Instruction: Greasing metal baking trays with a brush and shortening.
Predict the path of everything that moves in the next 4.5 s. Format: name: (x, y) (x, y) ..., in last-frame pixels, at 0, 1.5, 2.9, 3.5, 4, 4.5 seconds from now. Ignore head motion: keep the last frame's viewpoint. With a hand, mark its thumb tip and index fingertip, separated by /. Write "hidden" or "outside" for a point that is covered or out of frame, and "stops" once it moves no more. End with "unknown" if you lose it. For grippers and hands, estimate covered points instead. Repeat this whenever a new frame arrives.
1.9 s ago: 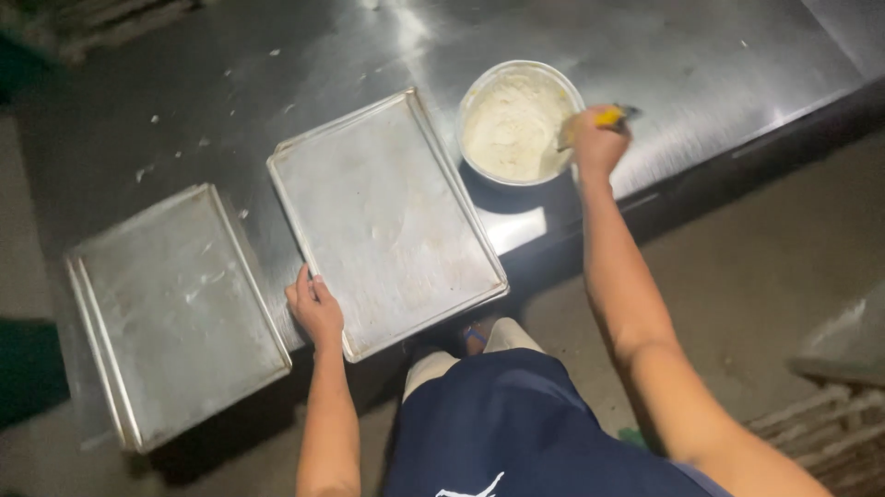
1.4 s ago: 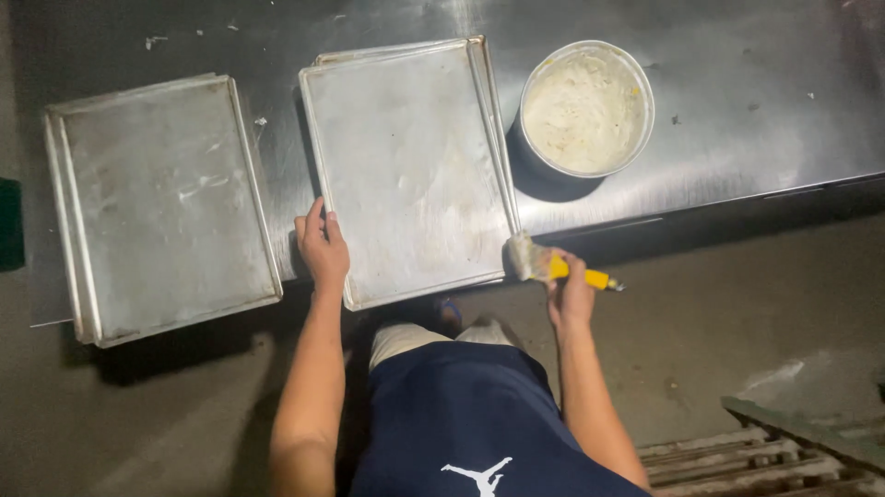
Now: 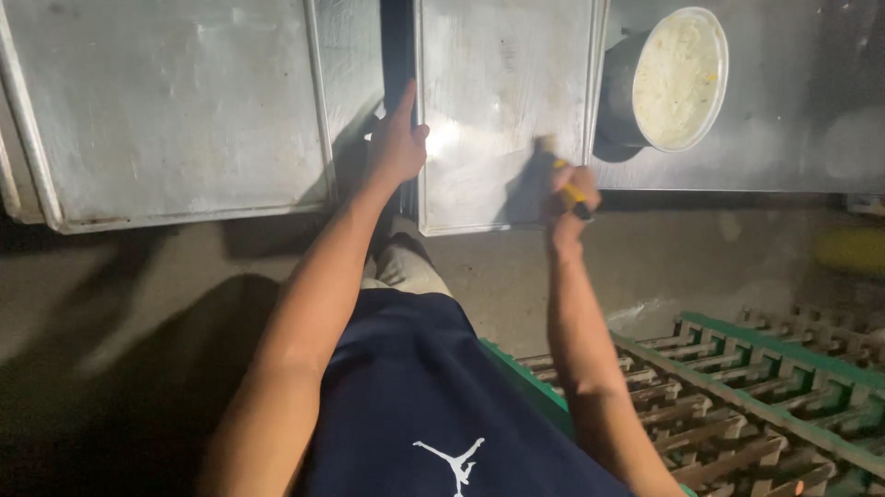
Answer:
yellow-handled brush: (564, 179) (540, 24) outside (601, 128) (583, 201) (582, 251)
metal baking tray: (505, 97) (505, 97) (505, 97) (435, 58) (188, 30) (166, 39)
left hand: (424, 130)/(409, 77) (420, 127)/(405, 75) (413, 125)/(397, 80) (335, 102)/(322, 77) (69, 78)/(42, 43) (28, 47)/(11, 7)
right hand: (562, 173)/(553, 179) (536, 15)/(532, 21) outside (608, 110)/(597, 106) (595, 191)/(584, 184) (597, 235)/(586, 228)

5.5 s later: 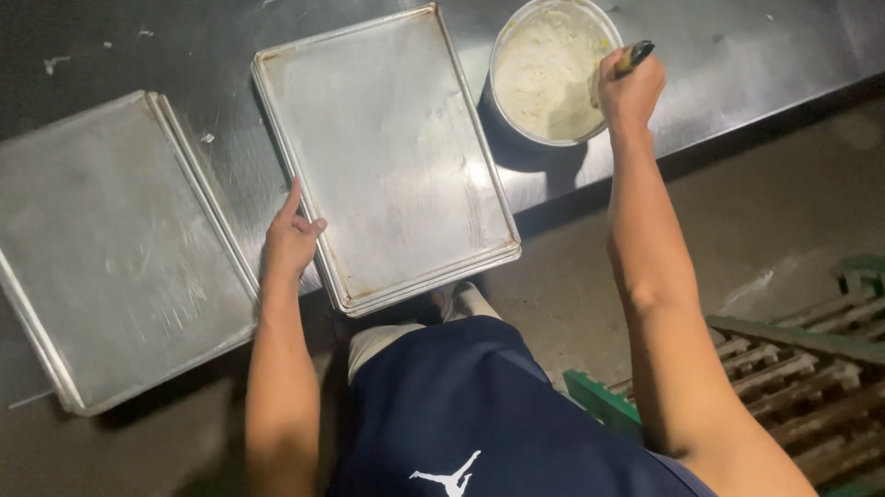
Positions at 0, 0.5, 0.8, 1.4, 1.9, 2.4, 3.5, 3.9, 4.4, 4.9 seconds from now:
yellow-handled brush: (618, 69) (613, 131) (531, 222) (501, 241) (379, 275) (480, 190) (350, 158) (440, 67) (304, 107) (426, 20)
left hand: (324, 225)/(294, 180) (313, 222)/(285, 170) (309, 225)/(277, 164) (311, 221)/(275, 160) (336, 224)/(297, 166) (328, 226)/(293, 167) (331, 220)/(298, 164) (330, 218)/(296, 163) stops
right hand: (617, 49)/(620, 61) (615, 112)/(600, 110) (527, 203)/(518, 197) (490, 222)/(488, 221) (374, 261)/(374, 265) (482, 178)/(476, 184) (348, 141)/(343, 143) (433, 54)/(432, 63) (300, 89)/(299, 97) (417, 6)/(423, 21)

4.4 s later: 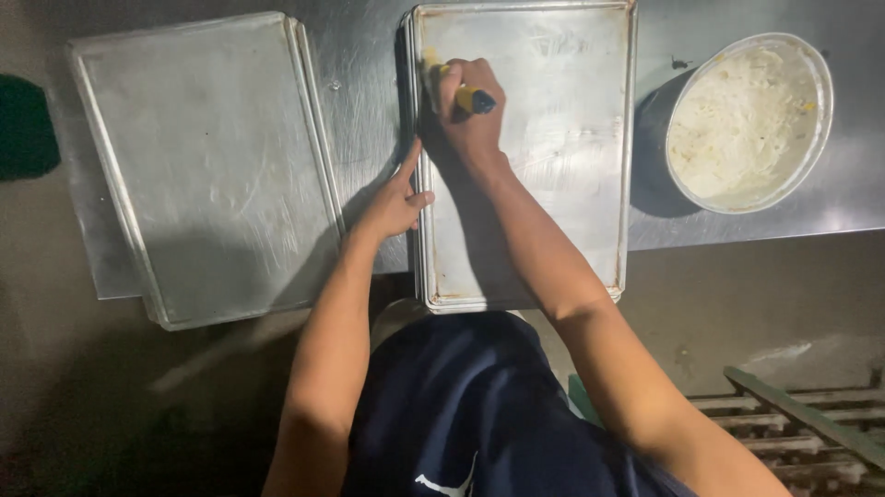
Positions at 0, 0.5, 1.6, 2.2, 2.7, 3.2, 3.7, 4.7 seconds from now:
yellow-handled brush: (455, 84) (621, 21) (630, 258) (647, 256) (504, 268) (325, 233) (331, 251) (490, 302)
metal baking tray: (523, 155) (523, 155) (513, 162) (516, 173) (358, 186) (161, 192) (163, 184) (204, 188)
left hand: (430, 200)/(415, 135) (427, 198)/(414, 131) (422, 242)/(411, 225) (414, 236)/(403, 234) (295, 252)/(282, 248) (128, 276)/(123, 278) (124, 285)/(102, 271) (307, 288)/(301, 264)
right hand: (461, 66)/(453, 70) (620, 3)/(617, 21) (647, 244)/(625, 239) (658, 240)/(640, 235) (508, 255)/(495, 248) (321, 220)/(321, 215) (331, 235)/(327, 233) (503, 288)/(484, 287)

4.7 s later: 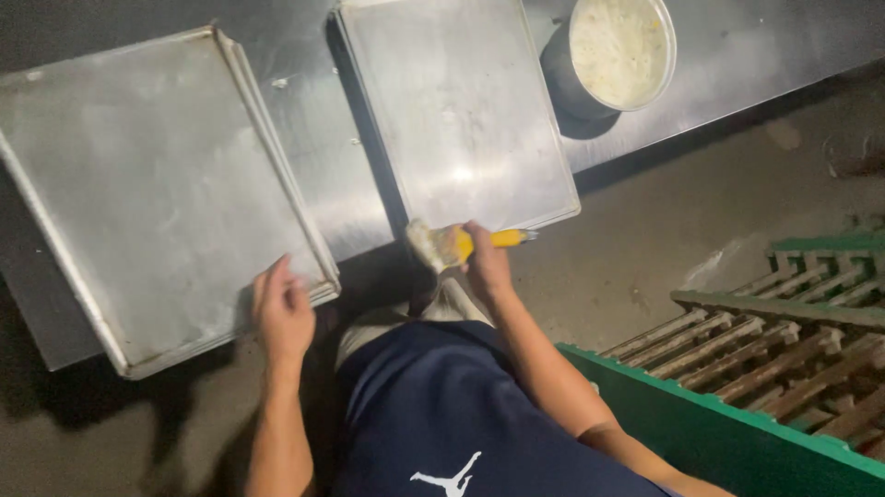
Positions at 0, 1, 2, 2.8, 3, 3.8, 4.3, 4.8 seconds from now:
yellow-handled brush: (467, 243) (654, 86) (527, 216) (536, 167) (531, 150) (503, 111) (407, 142) (483, 70)
left hand: (295, 280)/(284, 257) (378, 188)/(353, 144) (381, 206)/(349, 155) (377, 199)/(346, 150) stops
right hand: (475, 224)/(457, 233) (660, 66)/(641, 67) (523, 201)/(518, 196) (531, 149)/(523, 146) (528, 135)/(522, 132) (497, 94)/(491, 95) (401, 128)/(395, 121) (475, 56)/(471, 59)

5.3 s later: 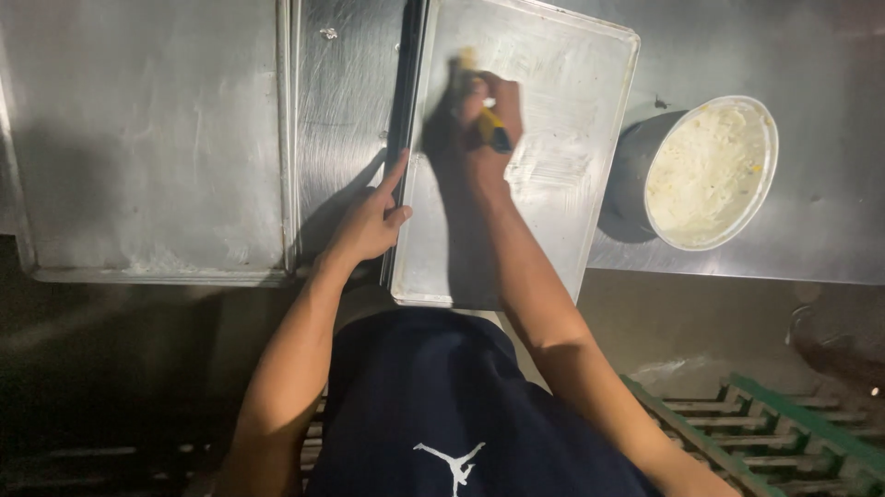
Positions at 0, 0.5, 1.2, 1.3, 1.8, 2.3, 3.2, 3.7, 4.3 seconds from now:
yellow-handled brush: (484, 106) (622, 58) (461, 42) (483, 79) (630, 264) (608, 264) (484, 287) (310, 260) (313, 255)
metal baking tray: (512, 159) (512, 159) (512, 159) (512, 159) (524, 142) (506, 144) (342, 173) (161, 132) (134, 121)
left hand: (408, 213)/(403, 150) (408, 214)/(402, 150) (406, 214)/(400, 153) (407, 215)/(401, 157) (404, 250)/(404, 229) (408, 244)/(393, 245) (229, 286)/(228, 283) (16, 234)/(19, 241) (17, 241)/(7, 236)
right hand: (486, 83)/(483, 75) (622, 39)/(613, 45) (457, 23)/(452, 27) (483, 55)/(470, 57) (641, 246)/(629, 238) (617, 255)/(606, 246) (493, 278)/(474, 268) (312, 244)/(300, 241) (323, 241)/(312, 233)

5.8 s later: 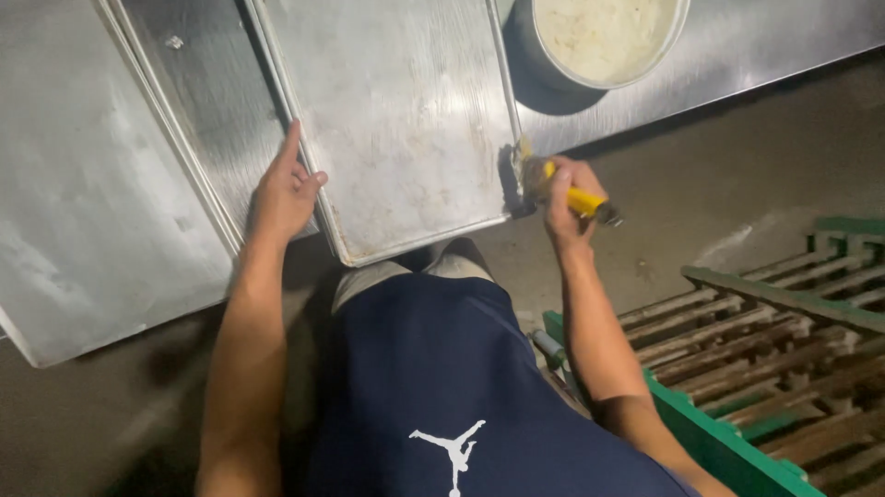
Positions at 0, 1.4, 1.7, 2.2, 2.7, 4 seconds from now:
yellow-handled brush: (564, 189) (502, 168) (363, 197) (486, 77) (377, 76) outside
right hand: (565, 165)/(554, 159) (502, 154)/(498, 147) (367, 178)/(362, 168) (480, 63)/(478, 55) (363, 65)/(367, 65) outside

